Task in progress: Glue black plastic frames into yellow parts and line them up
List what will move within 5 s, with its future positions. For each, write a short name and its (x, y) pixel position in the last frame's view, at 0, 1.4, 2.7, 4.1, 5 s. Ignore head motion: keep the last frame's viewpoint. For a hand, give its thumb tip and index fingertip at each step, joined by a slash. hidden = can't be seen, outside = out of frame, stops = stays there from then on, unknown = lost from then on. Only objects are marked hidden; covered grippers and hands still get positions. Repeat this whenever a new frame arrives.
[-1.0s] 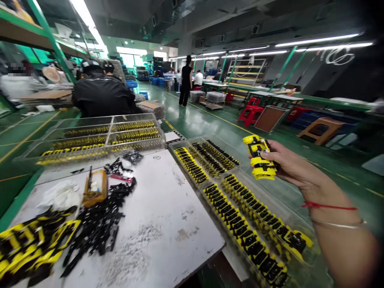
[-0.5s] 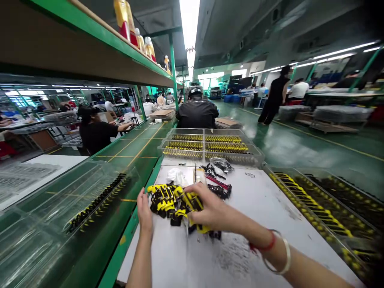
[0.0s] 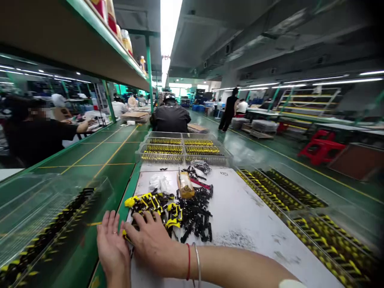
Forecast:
bunch of yellow and black plastic parts: (143, 222) (148, 237) stops
small white glue bottle: hidden (212, 229) (182, 177) (203, 191) (222, 194)
left hand: (99, 224)/(108, 211) (117, 222)/(117, 219) (162, 179)/(160, 181) (161, 182)/(163, 183) unknown
right hand: (130, 245)/(126, 228) (212, 204)/(203, 202) (180, 182)/(179, 180) (200, 193)/(197, 187) (217, 196)/(218, 196)

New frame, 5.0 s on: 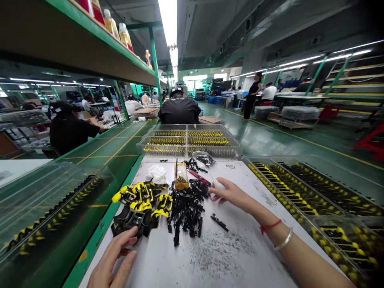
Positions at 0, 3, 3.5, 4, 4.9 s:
small white glue bottle: (218, 186) hidden hidden (282, 263) outside
yellow and black plastic shell: hidden hidden hidden (206, 255) (222, 259)
narrow black plastic frame: (220, 222) hidden hidden (248, 252) (214, 245)

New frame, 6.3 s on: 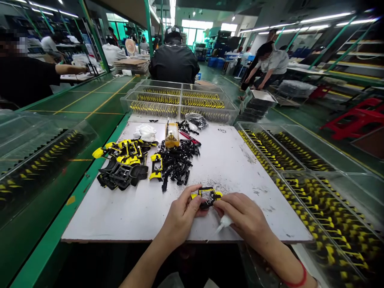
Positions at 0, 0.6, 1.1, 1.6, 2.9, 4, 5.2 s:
small white glue bottle: (225, 222) (225, 206) (220, 202) (224, 209) (224, 204) (226, 206) (234, 200)
left hand: (200, 196)/(203, 187) (201, 192)/(203, 188) (206, 198)/(205, 189) (206, 197)/(202, 187) (205, 196)/(206, 190) (203, 195)/(204, 187) (207, 201)/(203, 189)
right hand: (221, 208)/(214, 206) (220, 205)/(216, 206) (219, 204)/(214, 201) (225, 211)/(217, 207) (222, 204)/(217, 203) (222, 205)/(217, 204) (218, 200)/(216, 196)

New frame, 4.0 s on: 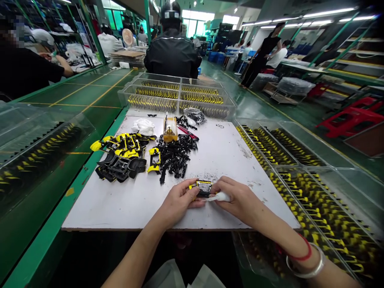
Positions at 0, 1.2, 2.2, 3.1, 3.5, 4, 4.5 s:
small white glue bottle: (221, 197) (230, 191) (229, 202) (216, 178) (211, 174) (224, 163) (218, 172)
narrow black plastic frame: (204, 182) (205, 183) (204, 185) (209, 193) (206, 190) (203, 181) (202, 181)
left hand: (200, 186)/(201, 179) (204, 192)/(200, 181) (197, 205)/(209, 193) (200, 200)/(189, 175) (198, 205)/(194, 182) (201, 197)/(191, 178) (201, 195)/(191, 178)
right hand: (218, 196)/(213, 195) (214, 191)/(212, 188) (220, 185)/(213, 200) (202, 180)/(202, 184) (199, 178)/(202, 179) (215, 160)/(216, 156) (214, 167)/(213, 166)

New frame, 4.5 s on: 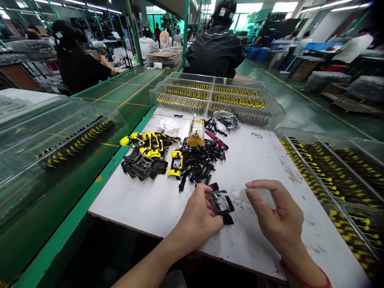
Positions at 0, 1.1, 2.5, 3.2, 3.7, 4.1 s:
small white glue bottle: (254, 197) (264, 199) (267, 197) (214, 120) (234, 123) (267, 175)
thin metal pick: (192, 126) (192, 126) (192, 126) (199, 123) (214, 118) (229, 180)
right hand: (249, 190)/(248, 187) (258, 190)/(255, 190) (261, 186)/(258, 186) (200, 124)/(201, 124) (218, 121)/(219, 120) (240, 168)/(243, 168)

